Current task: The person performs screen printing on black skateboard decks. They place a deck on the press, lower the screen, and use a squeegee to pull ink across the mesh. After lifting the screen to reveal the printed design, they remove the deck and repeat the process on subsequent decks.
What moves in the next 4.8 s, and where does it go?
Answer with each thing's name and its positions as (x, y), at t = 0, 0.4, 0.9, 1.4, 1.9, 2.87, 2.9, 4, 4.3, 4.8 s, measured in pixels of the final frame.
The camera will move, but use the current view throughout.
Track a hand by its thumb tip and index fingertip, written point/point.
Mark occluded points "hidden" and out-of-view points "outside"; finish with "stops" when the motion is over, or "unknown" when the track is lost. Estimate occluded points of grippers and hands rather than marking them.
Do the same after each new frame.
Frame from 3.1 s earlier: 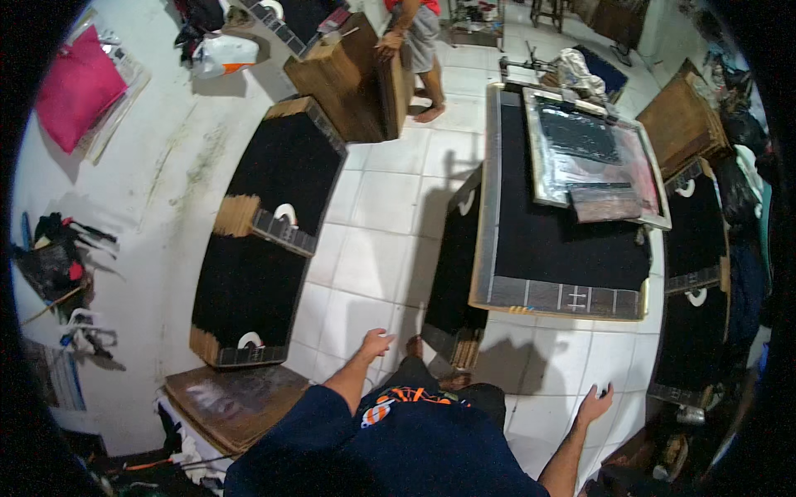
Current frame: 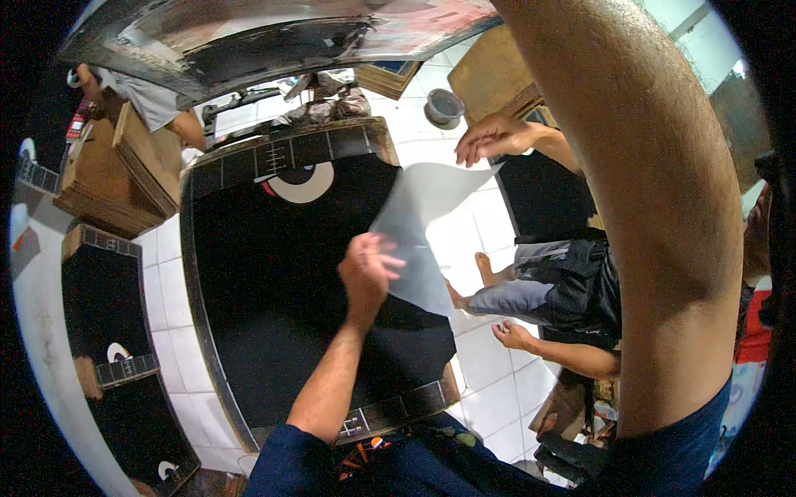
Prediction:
wooden screen printing frame: (292, 35) (290, 32) (312, 26) (320, 24) (312, 11) (333, 224) stops
wooden squeegee: hidden hidden hidden hidden hidden (337, 241) (338, 239) (299, 166) (315, 219) (299, 197)
translucent plastic sheet: (425, 227) (353, 245) (310, 204) (305, 209) (302, 204) hidden hidden (207, 216) stops
left hand: (372, 239)/(380, 238) (279, 267)/(281, 256) (240, 260)/(237, 251) (234, 264)/(225, 257) (271, 270)/(253, 251) (256, 331)/(281, 329) (261, 333)/(285, 335) (295, 353)/(237, 328) stops

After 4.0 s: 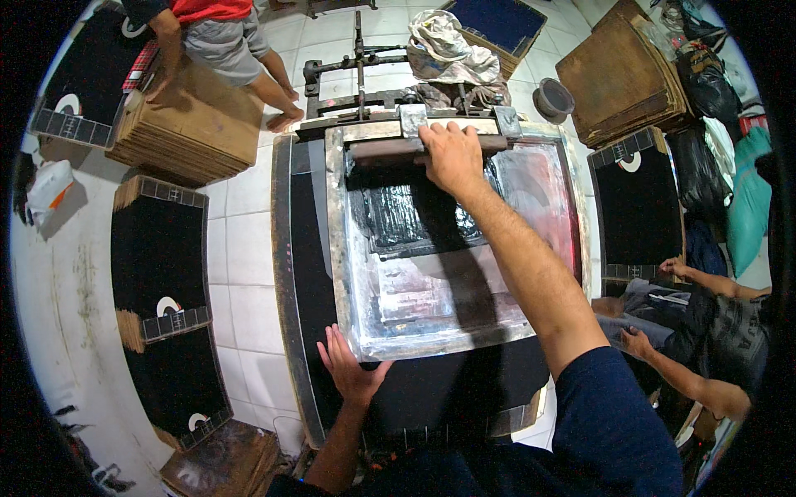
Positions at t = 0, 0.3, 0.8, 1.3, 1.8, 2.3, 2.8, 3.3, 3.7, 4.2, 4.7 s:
wooden squeegee: (427, 150) (443, 220) (434, 188) (446, 209) (435, 151) (449, 226) (460, 255) (445, 179) (439, 160) (453, 225) (478, 298)
right hand: (425, 160)/(426, 138) (445, 218)/(442, 206) (432, 184)/(428, 179) (449, 206)/(448, 193) (434, 158)/(432, 141) (458, 231)/(449, 218) (467, 261)/(457, 243) (454, 183)/(442, 169) (445, 167)/(441, 150) (462, 234)/(452, 219) (480, 316)/(481, 291)

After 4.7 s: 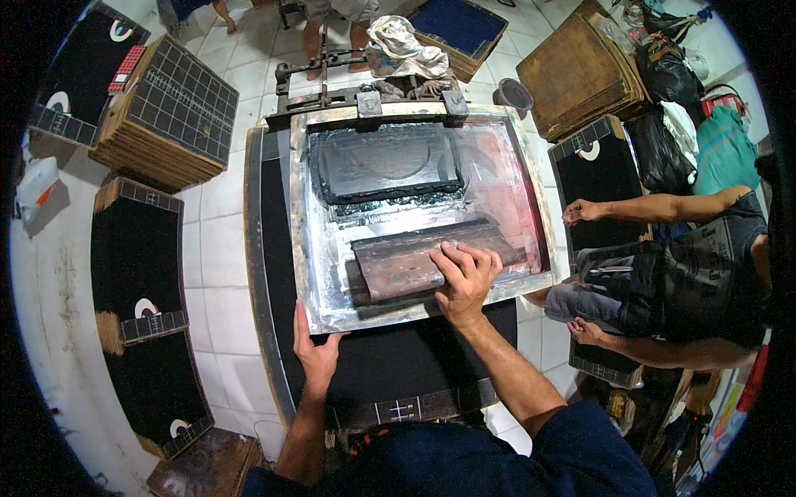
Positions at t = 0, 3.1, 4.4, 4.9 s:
wooden squeegee: (433, 260) hidden (427, 166) (401, 155)
left hand: (344, 329)/(297, 300) (415, 60)/(381, 40) (337, 327)/(347, 317) (340, 334)/(349, 321)

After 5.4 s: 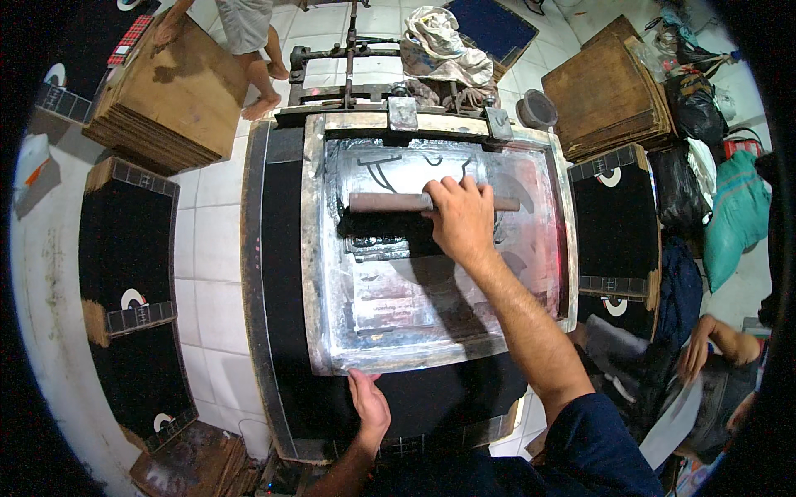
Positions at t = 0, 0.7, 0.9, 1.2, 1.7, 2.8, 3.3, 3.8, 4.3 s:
wooden screen printing frame: (438, 240) (440, 239) (446, 241) (499, 285) (580, 51) (563, 67) (548, 50) (516, 7) (524, 2)
wooden squeegee: (433, 204) (455, 290) (470, 318) (523, 333) hidden hidden hidden hidden hidden
translucent plastic sheet: (674, 422) (674, 422) (674, 422) (674, 422) (674, 422) (674, 422) (550, 348) (485, 348) (487, 333)
left hand: (347, 371)/(357, 356) (343, 363)/(355, 348) (343, 360)/(361, 343) (321, 395)/(345, 357) (378, 332)/(399, 322) (470, 365)/(492, 349) (465, 324)/(439, 273) (374, 303)/(361, 257) (342, 269)/(342, 237)
right hand: (439, 210)/(433, 194) (461, 306)/(454, 287) (476, 330)/(470, 318) (556, 345)/(567, 321) unknown

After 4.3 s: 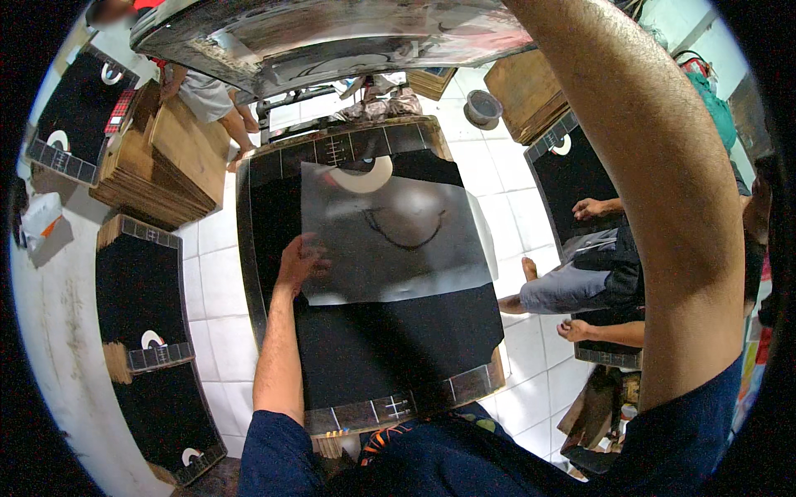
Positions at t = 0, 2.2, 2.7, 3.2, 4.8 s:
wooden screen printing frame: (348, 40) hidden (367, 32) (358, 35) (353, 35)
translucent plastic sheet: (392, 236) (387, 213) (390, 240) hidden (394, 344)
left hand: (318, 256)/(315, 233) (436, 305)/(439, 275) (402, 343)/(416, 320) unknown

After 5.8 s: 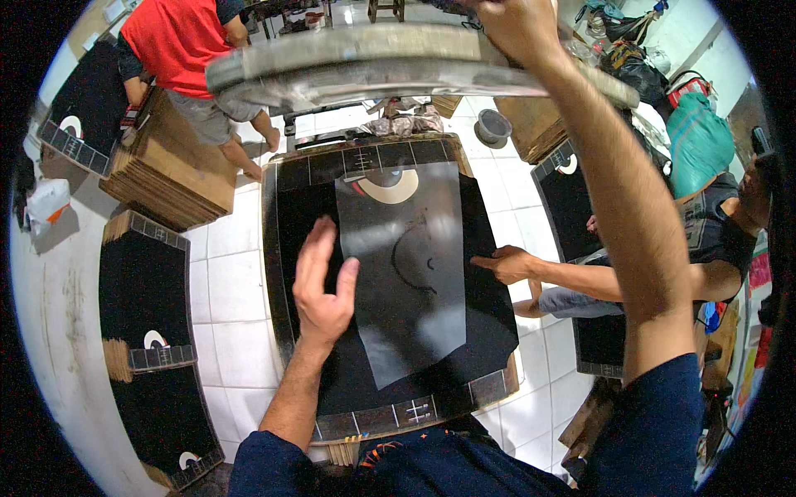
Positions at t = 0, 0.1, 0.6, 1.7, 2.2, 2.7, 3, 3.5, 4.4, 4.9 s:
wooden screen printing frame: (417, 65) (421, 125) (418, 228) (409, 226) stops
wooden squeegee: (460, 6) (441, 27) (434, 250) (405, 216) (392, 187) (381, 161) (384, 197) (391, 199) (384, 162) (399, 205)
left hand: (358, 271)/(339, 234) (326, 250)/(303, 204) (331, 322)/(354, 322) (364, 346)/(321, 319) (363, 350)/(324, 321) (362, 344)/(322, 322) stops
right hand: outside (471, 45)/(483, 17) (447, 260)/(435, 241) (403, 224)/(404, 210) (396, 191)/(390, 179) (379, 170)/(377, 153) (386, 200)/(378, 189) (393, 202)/(386, 194) (387, 168)/(379, 155) (400, 209)/(395, 195)

